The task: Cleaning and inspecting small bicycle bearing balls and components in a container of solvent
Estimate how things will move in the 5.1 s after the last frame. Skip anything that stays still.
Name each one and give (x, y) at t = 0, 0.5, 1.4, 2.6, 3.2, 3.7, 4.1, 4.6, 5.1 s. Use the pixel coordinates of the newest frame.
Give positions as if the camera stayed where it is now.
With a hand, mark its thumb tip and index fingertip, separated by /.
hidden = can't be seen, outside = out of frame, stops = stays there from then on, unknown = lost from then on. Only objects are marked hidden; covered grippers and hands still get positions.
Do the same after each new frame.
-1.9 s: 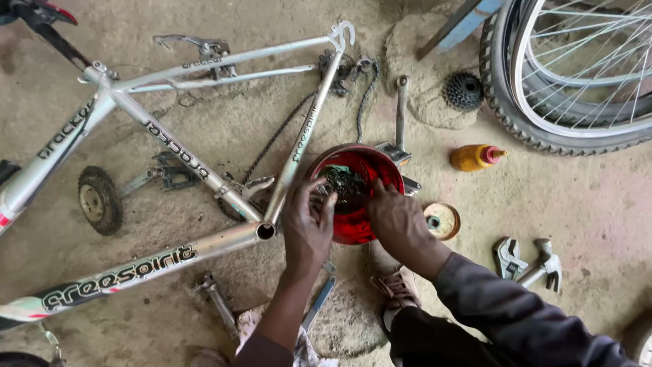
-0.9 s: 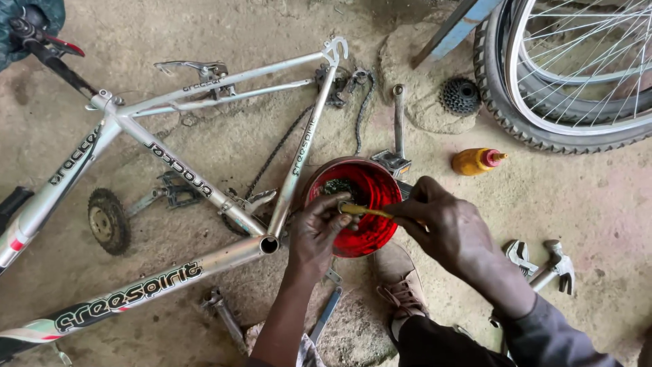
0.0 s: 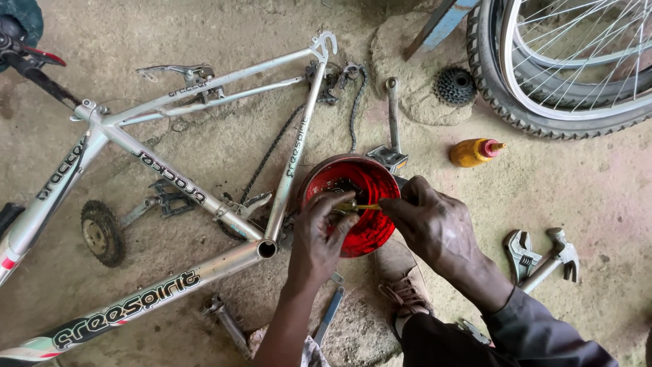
yellow toothbrush: (373, 207) (372, 210) (376, 227) (368, 206) (373, 206) (370, 205) (366, 216) (364, 211) (365, 205)
small ball bearing ring: (349, 206) (348, 212) (357, 225) (349, 202) (344, 205) (347, 201) (351, 206) (348, 200) (344, 202)
left hand: (354, 213)/(351, 190) (353, 223)/(357, 198) (362, 233)/(364, 214) (356, 214)/(353, 195) (345, 214)/(347, 201) (351, 208)/(355, 196) (352, 215)/(354, 200) (348, 207)/(352, 190) (345, 215)/(347, 200)
right hand: (389, 210)/(386, 209) (386, 211)/(388, 210) (389, 228)/(394, 241) (383, 211)/(380, 209) (398, 212)/(389, 206) (395, 211)/(385, 208) (382, 218)/(378, 222) (378, 216)/(374, 221) (380, 210)/(378, 201)

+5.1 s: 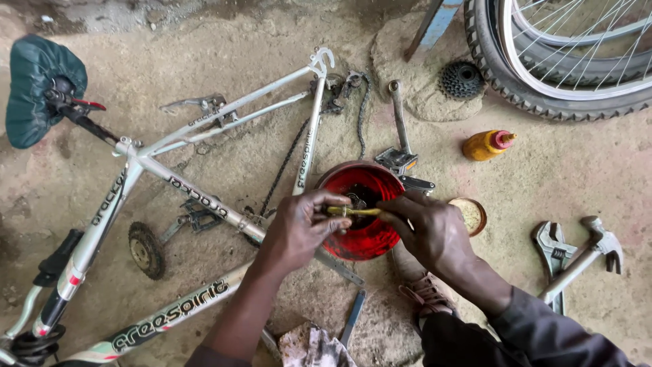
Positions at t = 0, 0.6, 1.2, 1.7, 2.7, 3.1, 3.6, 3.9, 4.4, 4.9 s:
yellow toothbrush: (367, 212) (360, 211) (359, 220) (357, 214) (361, 211) (357, 215) (355, 213) (353, 220) (355, 213) (352, 226)
small ball bearing ring: (344, 211) (340, 210) (336, 210) (338, 212) (341, 215) (339, 211) (335, 214) (334, 215) (338, 213) (331, 213)
left hand: (346, 224)/(347, 209) (347, 222)/(349, 205) (339, 219)/(341, 202) (344, 223)/(345, 203) (345, 224)/(346, 209) (340, 219)/(339, 206) (337, 225)/(337, 208) (336, 225)/(337, 207) (340, 223)/(342, 204) (337, 218)/(337, 201)
right hand: (381, 215)/(379, 207) (376, 217)/(370, 206) (372, 222)/(377, 237) (370, 218)/(372, 218) (378, 211)/(378, 206) (371, 219)/(372, 229) (369, 217)/(372, 215) (366, 219)/(383, 241) (365, 216)/(372, 217) (360, 226)/(373, 251)

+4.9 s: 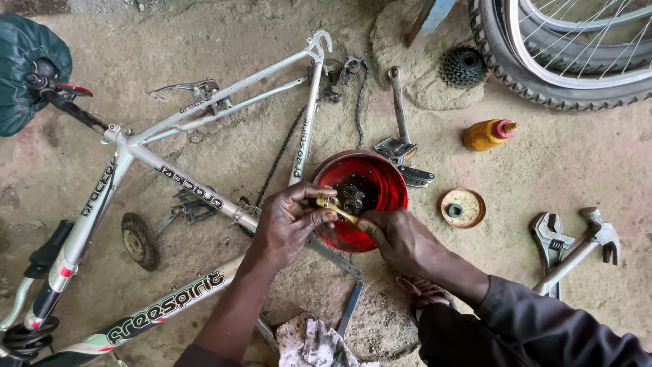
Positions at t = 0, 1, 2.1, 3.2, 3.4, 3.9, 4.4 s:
yellow toothbrush: (349, 217) (353, 208) (348, 220) (364, 217) (373, 205) (364, 212) (393, 171)
small ball bearing ring: (328, 204) (330, 208) (330, 211) (324, 206) (326, 206) (329, 211) (353, 214)
left hand: (335, 210)/(334, 192) (336, 216)/(337, 199) (331, 218)/(331, 201) (331, 215)/(323, 200) (333, 212)/(325, 192) (338, 217)/(334, 199) (354, 227)/(351, 211)
right hand: (358, 218)/(370, 243) (367, 214)/(366, 209) (364, 220)/(367, 241) (381, 217)/(407, 245) (385, 205)/(399, 226) (377, 211)/(386, 224) (387, 205)/(396, 188)

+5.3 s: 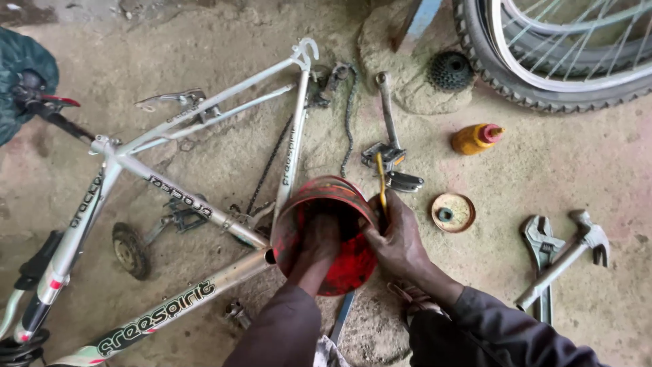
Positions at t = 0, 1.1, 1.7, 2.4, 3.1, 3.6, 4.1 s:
red plastic container: (326, 236) (337, 215) (336, 217) (336, 217) (335, 212) (335, 211) (329, 217)
yellow toothbrush: (382, 183) (409, 178) (409, 178) (407, 178) (405, 177) (405, 175) (400, 179)
left hand: (330, 213)/(333, 209) (320, 219)/(330, 215) (323, 222)/(334, 208) (320, 224)/(334, 209) (324, 221)/(336, 211) (323, 219)/(334, 217) (317, 215)/(309, 206)
right hand: (362, 223)/(367, 214) (384, 205)/(390, 207) (384, 208)/(388, 207) (382, 208)/(388, 207) (382, 204)/(385, 202) (381, 204)/(382, 199) (373, 209)/(380, 205)

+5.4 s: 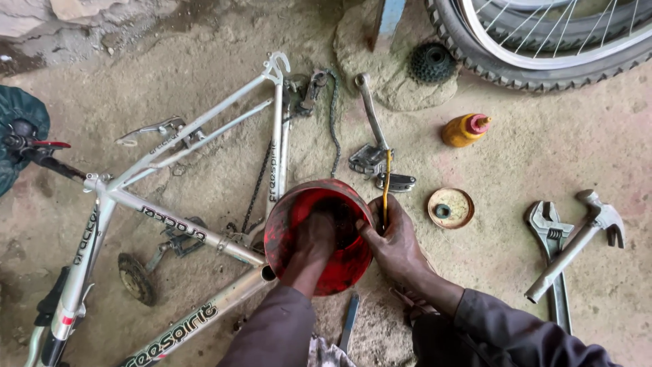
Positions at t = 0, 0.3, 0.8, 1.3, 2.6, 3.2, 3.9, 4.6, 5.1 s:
red plastic container: (320, 236) (319, 232) (312, 234) (314, 236) (319, 234) (325, 226) (332, 219) (337, 222) (339, 223)
yellow toothbrush: (386, 186) (387, 185) (380, 185) (380, 186) (394, 187) (397, 185) stops
left hand: (336, 212)/(334, 213) (323, 208)/(322, 210) (306, 205)/(306, 207) (310, 213)/(311, 215) (333, 215)/(336, 217) (340, 211)/(338, 210) (339, 211)/(348, 198) (330, 208)/(342, 188) (329, 215)/(340, 185)
right hand: (359, 221)/(367, 217) (357, 220)/(365, 215) (351, 224)/(360, 218) (352, 228)/(360, 220) (357, 223)/(366, 218) (365, 216)/(373, 214) (373, 212)/(380, 210) (377, 216)/(384, 213) (378, 215)/(384, 210)

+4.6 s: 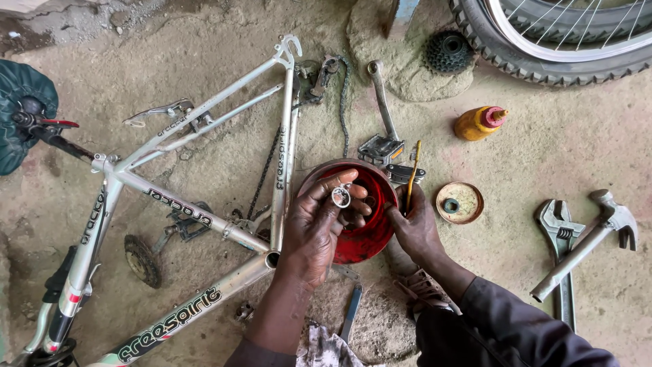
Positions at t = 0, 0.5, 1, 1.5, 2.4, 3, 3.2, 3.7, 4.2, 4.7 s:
red plastic container: (345, 210) (347, 211) (345, 212) (344, 240) (224, 258) (171, 294) stops
yellow toothbrush: (413, 176) (412, 175) (410, 175) (423, 182) (293, 208) hidden hidden hidden hidden hidden
small ball bearing ring: (341, 197) (342, 197) (347, 208) (274, 217) outside outside outside outside outside outside
left hand: (341, 194)/(354, 174) (340, 201)/(352, 170) (337, 213)/(343, 191) (269, 220)/(270, 204) outside outside outside outside outside outside
right hand: (386, 205)/(392, 203) (387, 204)/(392, 200) (385, 207)/(393, 202) (401, 227)/(404, 215) (279, 233)/(295, 232) (241, 240)/(244, 238) (215, 235)/(227, 225) (216, 247)/(224, 231) (266, 211)/(271, 204) (230, 238)/(232, 215)

